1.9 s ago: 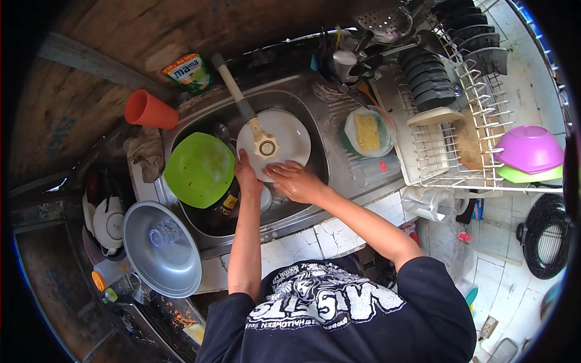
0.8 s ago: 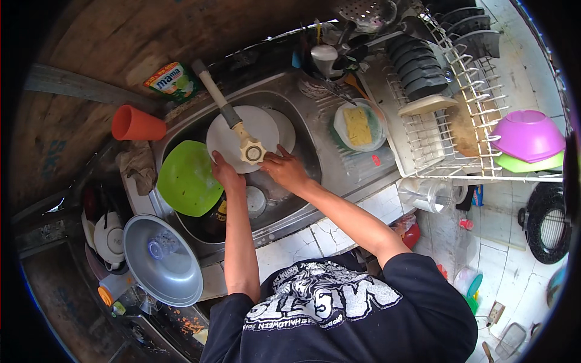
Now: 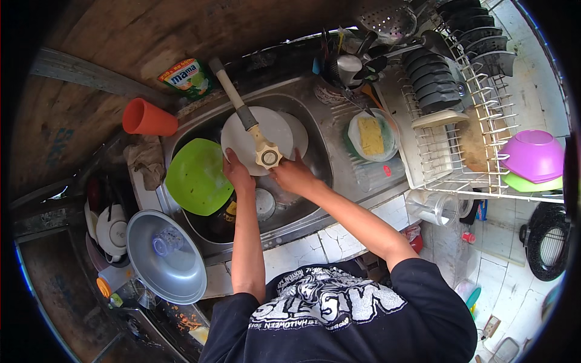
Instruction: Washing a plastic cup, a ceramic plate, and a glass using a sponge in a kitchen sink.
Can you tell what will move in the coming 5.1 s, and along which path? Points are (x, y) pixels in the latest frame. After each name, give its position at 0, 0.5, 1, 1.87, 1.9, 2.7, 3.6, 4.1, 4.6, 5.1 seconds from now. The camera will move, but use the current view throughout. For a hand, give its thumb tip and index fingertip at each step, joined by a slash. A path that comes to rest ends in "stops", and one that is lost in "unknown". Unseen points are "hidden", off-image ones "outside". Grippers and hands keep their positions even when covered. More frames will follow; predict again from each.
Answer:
white ceramic plate: (257, 141) (283, 148) (285, 153) (298, 150) (296, 151) (298, 161) (300, 163) (301, 160) (301, 164) (302, 165)
left hand: (227, 151)/(230, 144) (252, 151)/(257, 146) (255, 155)/(259, 149) (264, 153)/(267, 145) (263, 153)/(267, 146) (263, 162)/(268, 155) (264, 163)/(271, 158) (265, 161)/(271, 156) (265, 166)/(271, 161) (266, 170)/(274, 167)
right hand: (270, 178)/(266, 165) (270, 163)/(266, 145) (273, 173)/(265, 159) (270, 157)/(265, 134) (270, 159)/(265, 136) (272, 159)/(265, 143) (267, 161)/(263, 144) (269, 154)/(268, 139) (268, 162)/(266, 145) (271, 169)/(265, 155)

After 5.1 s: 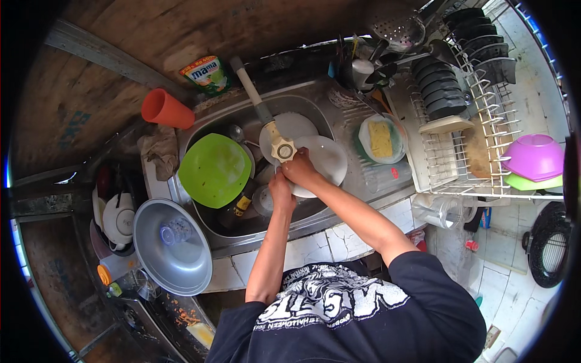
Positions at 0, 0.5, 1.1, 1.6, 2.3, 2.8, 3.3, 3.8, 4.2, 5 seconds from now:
white ceramic plate: (314, 166) (308, 166) (297, 161) (236, 154) (129, 249) (152, 244) (167, 239) (177, 234) (175, 235) (178, 241)
clear glass mug: (263, 201) (263, 201) (263, 201) (263, 201) (263, 201) (263, 201) (263, 201) (263, 201) (263, 201) (308, 185)
left hand: (279, 168)/(287, 166) (273, 168)/(282, 165) (270, 161)/(272, 155) (222, 170)/(213, 158) (127, 278)/(117, 272) (160, 261)/(148, 252) (178, 255)/(167, 243) (194, 251)/(178, 239) (183, 249)/(169, 241) (242, 225)/(229, 211)
right hand: (284, 168)/(279, 154) (283, 168)/(282, 163) (293, 164)/(290, 154) (308, 185)/(313, 184) (314, 183)/(311, 177) (306, 192)/(302, 186) (292, 204)/(293, 195) (290, 203)/(295, 199) (291, 201)/(298, 199) (324, 175)/(328, 168)

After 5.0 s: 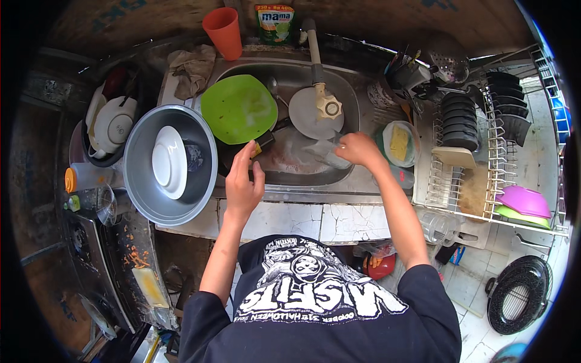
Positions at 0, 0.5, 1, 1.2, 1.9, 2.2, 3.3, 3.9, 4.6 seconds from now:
clear glass mug: (330, 152) (319, 124) (331, 135) (330, 133) (317, 135) (319, 132) (315, 138) (312, 124) (302, 146)
left hand: (256, 164)/(252, 143) (315, 146)/(300, 116) (332, 143)/(319, 120) (322, 131)/(323, 124) (316, 155)/(311, 116) (316, 156)/(307, 116) (319, 148)/(305, 116) (298, 108)/(314, 118) (306, 155)/(291, 135)
right hand: (342, 153)/(347, 149) (337, 136)/(333, 142) (346, 136)/(343, 145) (352, 126)/(354, 136) (325, 132)/(324, 134) (334, 127)/(335, 122) (332, 130)/(330, 141) (330, 117)/(323, 122) (400, 137)/(404, 131)

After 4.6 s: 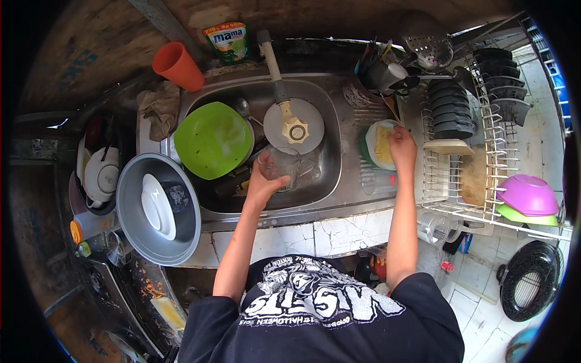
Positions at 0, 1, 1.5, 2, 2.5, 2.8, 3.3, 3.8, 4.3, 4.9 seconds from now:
clear glass mug: (280, 170) (268, 182) (277, 187) (270, 188) (265, 185) (267, 183) (272, 178) (270, 173) (275, 180) (244, 171)
yellow and green sponge: (383, 144) (400, 148) (288, 180) (308, 179) (267, 196) (261, 188) (266, 185) (271, 183) (283, 185) (288, 176)
left hand: (288, 176)/(271, 155) (279, 202)/(250, 166) (285, 203)/(260, 161) (263, 174)/(272, 180) (281, 203)/(249, 164) (278, 203)/(250, 160) (280, 201)/(258, 157) (276, 195)/(254, 154) (280, 200)/(261, 160) (261, 191)/(222, 155)
right hand: (388, 135)/(392, 128) (398, 126)/(396, 127) (284, 180)/(283, 162) (301, 169)/(295, 172) (262, 186)/(258, 176) (269, 188)/(262, 183) (270, 187)/(271, 178) (281, 176)/(279, 172) (285, 178)/(280, 173) (285, 176)/(287, 155)

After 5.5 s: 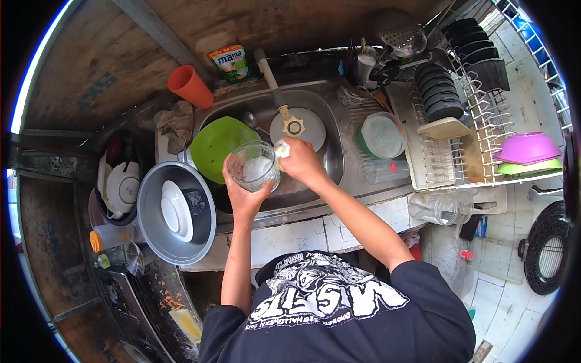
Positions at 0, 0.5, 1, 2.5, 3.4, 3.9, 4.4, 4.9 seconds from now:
clear glass mug: (254, 167) (247, 166) (245, 161) (269, 166) (266, 191) (252, 174) (254, 183) (273, 177)
yellow and green sponge: (282, 149) (287, 157) (269, 139) (296, 158) (272, 156) (266, 170) (321, 156) (362, 147)
left hand: (273, 183)/(233, 155) (249, 182)/(226, 152) (254, 173)/(221, 150) (239, 167)/(249, 157) (256, 195)/(257, 197) (229, 176)/(239, 165) (232, 184)/(244, 175) (255, 172)/(263, 169)
right hand: (281, 153)/(283, 146) (277, 153)/(272, 144) (261, 145)/(265, 124) (278, 160)/(279, 154) (268, 166)/(265, 154) (259, 182)/(257, 163) (268, 193)/(256, 183) (356, 151)/(354, 142)

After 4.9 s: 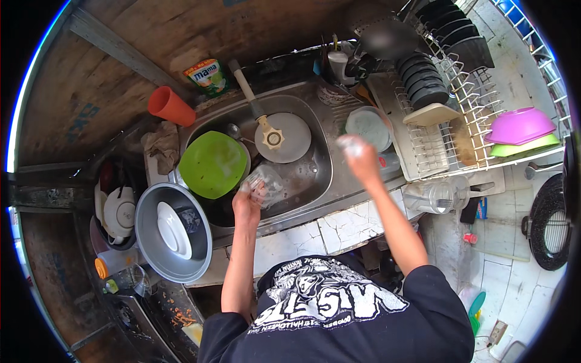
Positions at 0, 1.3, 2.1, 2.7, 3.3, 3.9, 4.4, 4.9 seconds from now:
clear glass mug: (263, 186) (281, 161) (266, 199) (279, 181) (301, 148) (281, 158) (280, 157) (276, 161)
yellow and green sponge: (349, 145) (369, 130) stops
left hand: (245, 183)/(253, 179) (256, 154)/(260, 153) (258, 189)/(264, 193) (291, 199)/(285, 197) (286, 165)/(285, 154) (289, 177)/(265, 150) (281, 186)/(261, 160) (278, 185)/(256, 158)
right hand: (342, 151)/(340, 142) (298, 144)/(294, 146) (275, 135)/(271, 133) (283, 168)/(285, 170) (311, 142)/(317, 140) (294, 149)/(298, 151) (293, 151)/(297, 152) (291, 153)/(293, 156)

